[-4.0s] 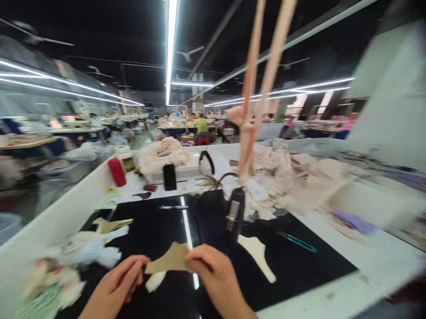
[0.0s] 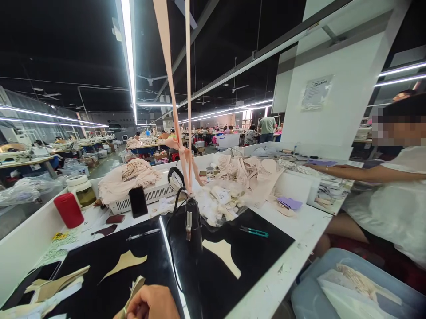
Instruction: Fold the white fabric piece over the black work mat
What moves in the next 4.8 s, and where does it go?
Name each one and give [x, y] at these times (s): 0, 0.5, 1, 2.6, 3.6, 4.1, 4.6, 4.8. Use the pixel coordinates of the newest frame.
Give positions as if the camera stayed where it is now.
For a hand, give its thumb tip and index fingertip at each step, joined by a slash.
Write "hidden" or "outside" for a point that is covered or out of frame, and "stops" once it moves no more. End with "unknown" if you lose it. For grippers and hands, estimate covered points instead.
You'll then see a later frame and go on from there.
white fabric piece: hidden [137, 306] outside [140, 318] outside outside outside outside
pale green rubber band: hidden hidden outside outside [153, 299] hidden hidden hidden

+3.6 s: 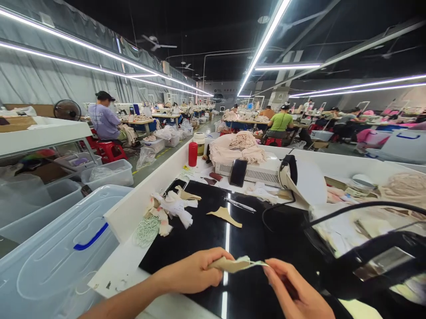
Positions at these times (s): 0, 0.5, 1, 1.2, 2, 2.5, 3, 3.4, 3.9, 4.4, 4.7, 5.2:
white fabric piece: [231, 264] [216, 272] [202, 280] [190, 254] [215, 265] [214, 279] [217, 272] [213, 257] [214, 251] [211, 256] [211, 257] [214, 259]

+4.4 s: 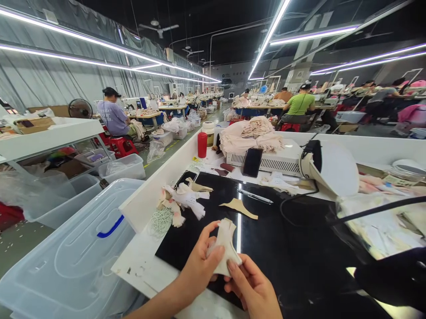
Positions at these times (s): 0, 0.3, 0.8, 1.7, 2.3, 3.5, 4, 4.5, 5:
white fabric piece: [226, 247] [225, 248] [229, 250] [232, 261] [231, 266] [229, 268] [229, 270] [229, 257] [227, 254]
left hand: [225, 244]/[219, 225] [228, 247]/[220, 227] [228, 253]/[222, 230] [235, 266]/[236, 255] [224, 241]/[233, 261] [236, 264]/[232, 259] [234, 261]/[230, 257] [234, 251]/[227, 249] [234, 246]/[227, 248]
right hand: [229, 261]/[224, 263] [232, 258]/[230, 254] [240, 252]/[240, 248] [246, 257]/[244, 263] [246, 264]/[240, 267] [242, 280]/[240, 286] [245, 281]/[242, 286] [250, 277]/[251, 258] [241, 277]/[243, 267]

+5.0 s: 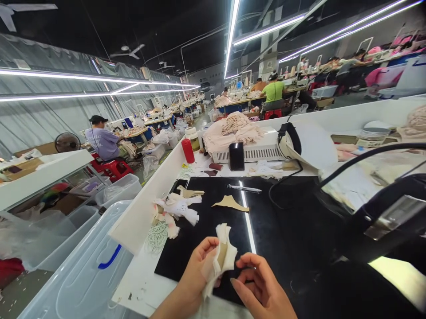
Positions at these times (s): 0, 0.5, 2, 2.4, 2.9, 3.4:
white fabric piece: [221, 255] [218, 254] [237, 263] [240, 264] [248, 271] [267, 280]
left hand: [224, 245]/[222, 249] [226, 248]/[221, 248] [236, 247]/[231, 247] [240, 249]/[225, 233] [250, 257]/[240, 243] [267, 262]/[254, 259]
right hand: [235, 274]/[239, 264] [232, 276]/[234, 266] [244, 262]/[236, 262] [247, 264]/[241, 266] [266, 285]/[260, 286] [283, 288]/[274, 288]

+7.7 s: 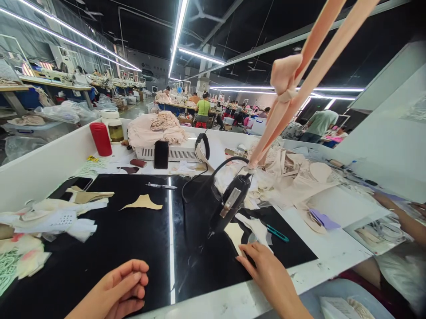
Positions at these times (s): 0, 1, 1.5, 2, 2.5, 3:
left hand: [147, 271]/[146, 269] [143, 271]/[145, 275] [145, 274]/[146, 278] [176, 297]/[182, 294] [217, 264]/[225, 259] [216, 263]/[225, 258]
right hand: [239, 255]/[239, 257] [237, 252]/[237, 249] [237, 252]/[233, 256] [236, 250]/[232, 251] [237, 252]/[231, 254] [236, 247]/[234, 256]

